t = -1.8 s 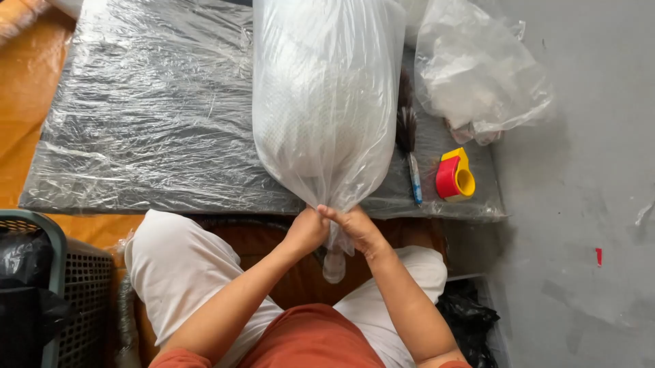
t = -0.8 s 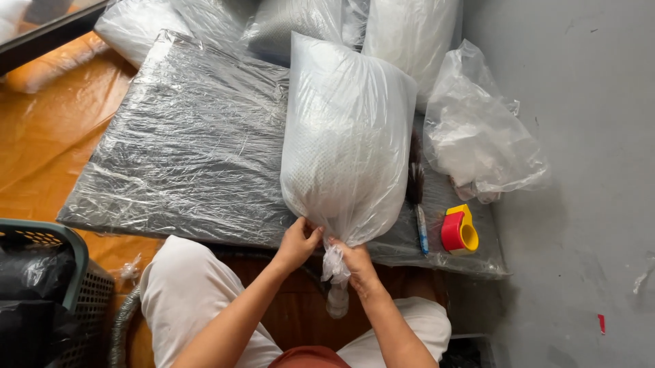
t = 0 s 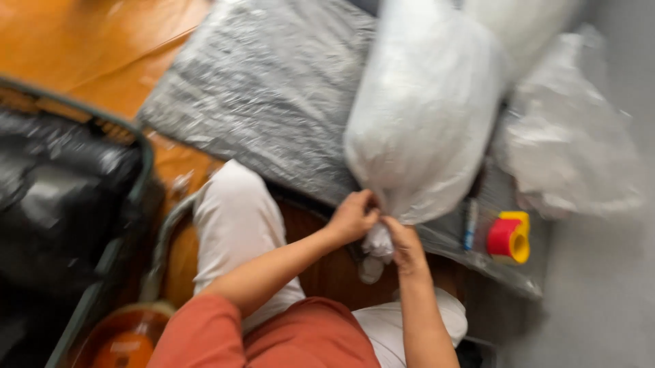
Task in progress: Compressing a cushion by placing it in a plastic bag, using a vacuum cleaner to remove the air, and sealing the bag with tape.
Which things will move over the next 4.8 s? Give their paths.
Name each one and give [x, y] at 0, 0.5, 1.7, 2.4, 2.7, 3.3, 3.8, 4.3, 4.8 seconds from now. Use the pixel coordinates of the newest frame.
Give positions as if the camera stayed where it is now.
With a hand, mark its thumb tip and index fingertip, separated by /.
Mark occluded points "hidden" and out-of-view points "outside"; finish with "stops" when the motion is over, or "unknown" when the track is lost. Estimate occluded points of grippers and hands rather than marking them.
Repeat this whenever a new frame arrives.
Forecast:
white cushion in clear plastic bag: [425, 110] [407, 122] [382, 165] [385, 163] [391, 163] [415, 112] [426, 100] [430, 104] [437, 109]
gray vacuum hose with nozzle: [372, 269] [360, 278] [369, 259] [371, 255] [374, 254] [374, 254] [375, 244] [389, 247] [396, 266]
left hand: [377, 214]/[374, 207] [360, 265]/[355, 244] outside outside outside [210, 332]/[201, 326] [205, 338]/[197, 329] [188, 309]/[183, 302] [157, 236]/[161, 241]
right hand: [379, 213]/[381, 215] [385, 207]/[384, 216] [381, 199]/[381, 197] [385, 196]/[386, 195] [391, 194]/[392, 195] [385, 193]/[388, 204] [377, 194]/[379, 205] [386, 192]/[391, 203] [401, 209]/[401, 209]

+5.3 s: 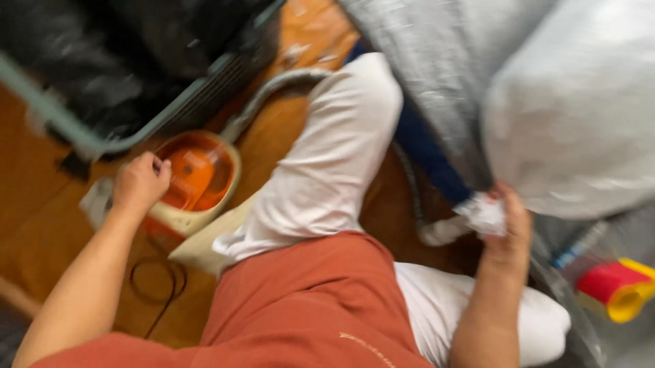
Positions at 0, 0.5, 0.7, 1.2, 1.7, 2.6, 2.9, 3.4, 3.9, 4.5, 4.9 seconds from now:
white cushion in clear plastic bag: [578, 118] [530, 140] [533, 134] [629, 106] outside outside outside outside outside outside outside
gray vacuum hose with nozzle: [442, 232] [444, 226] [442, 229] [450, 232] [465, 242] [474, 232] [465, 231] stops
left hand: [165, 164]/[154, 170] [189, 212]/[162, 209] [187, 216]/[163, 214] [184, 220]/[158, 219] unknown
right hand: [504, 187]/[501, 189] [514, 180]/[513, 182] [510, 183]/[508, 184] [503, 186]/[503, 184] [510, 187]/[509, 192] [509, 178]/[506, 182] [505, 182]/[500, 176] [506, 182]/[494, 171] [497, 178]/[492, 176] stops

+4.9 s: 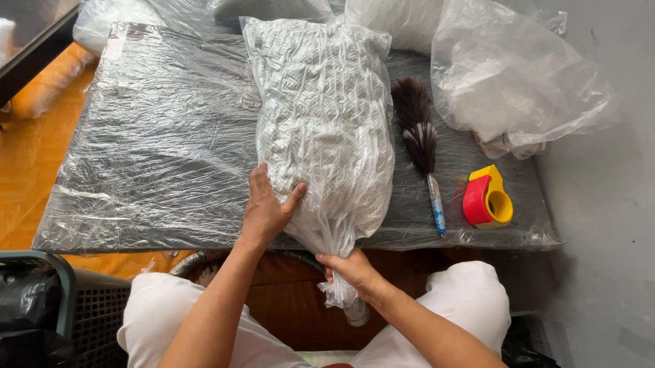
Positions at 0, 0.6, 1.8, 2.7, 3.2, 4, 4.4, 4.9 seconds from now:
white cushion in clear plastic bag: [323, 128] [326, 129] [323, 132] [324, 133] [331, 125] [317, 135] [309, 129] [309, 133]
gray vacuum hose with nozzle: [356, 314] [359, 312] hidden [338, 314] [354, 310] [349, 313] [343, 308] [336, 312]
left hand: [305, 188]/[260, 164] [311, 188]/[265, 164] [311, 181]/[266, 160] [298, 180]/[259, 154] [304, 183]/[266, 159] [304, 188]/[265, 169] [262, 163]/[254, 164] [248, 160]/[252, 165]
right hand: [322, 259]/[321, 260] [325, 258]/[324, 257] [328, 250]/[327, 246] [301, 252]/[300, 258] [314, 252]/[312, 248] [316, 257]/[317, 258] [310, 252]/[309, 253] [308, 254]/[308, 254]

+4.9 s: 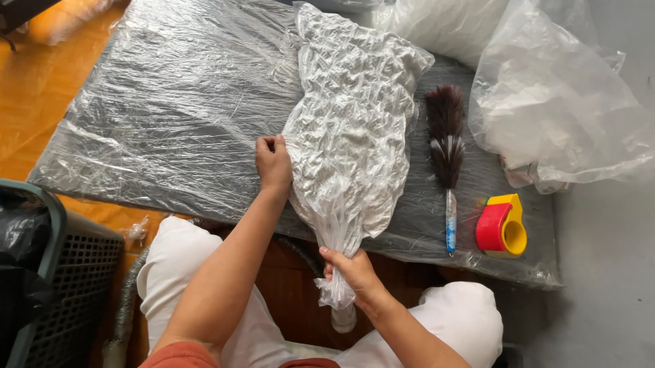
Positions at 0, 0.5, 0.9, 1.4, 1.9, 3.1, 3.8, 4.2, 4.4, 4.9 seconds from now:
left hand: [278, 137]/[280, 143] [350, 165]/[327, 127] [350, 172]/[327, 128] stops

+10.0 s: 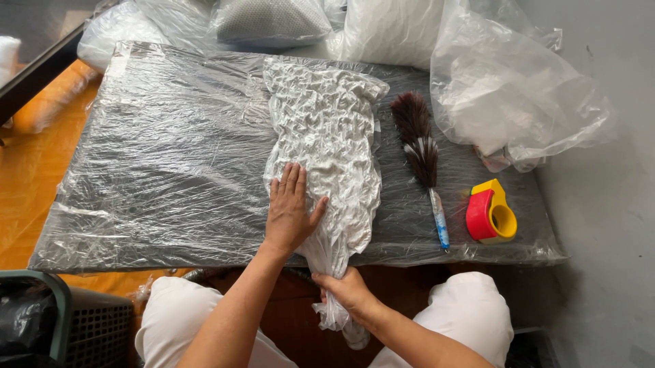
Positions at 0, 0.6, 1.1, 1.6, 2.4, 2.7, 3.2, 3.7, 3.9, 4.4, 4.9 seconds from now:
white cushion in clear plastic bag: [324, 153] [325, 154] [325, 154] [325, 154] [325, 153] [325, 153] [324, 152] [331, 157] [330, 156] [330, 168] [326, 173]
gray vacuum hose with nozzle: [356, 336] [356, 336] [356, 337] [356, 337] [357, 336] [357, 336] [358, 335] [367, 339] [366, 340] [354, 350] [347, 360]
left hand: [327, 199]/[301, 168] [327, 199]/[302, 168] [327, 198]/[302, 168] [327, 198]/[302, 168] [327, 198]/[302, 168] [327, 198]/[302, 168] [327, 199]/[301, 169] [315, 211]/[285, 187] [303, 232]/[278, 225] [347, 278]/[339, 284] [339, 278]/[339, 281]
right hand: [318, 278]/[318, 279] [319, 279]/[318, 280] [319, 279]/[318, 280] [319, 278]/[319, 280] [319, 277]/[320, 279] [319, 277]/[319, 279] [321, 279]/[320, 281] [322, 272]/[333, 281] [325, 271]/[334, 278] [325, 270]/[327, 282] [354, 239]/[323, 261]

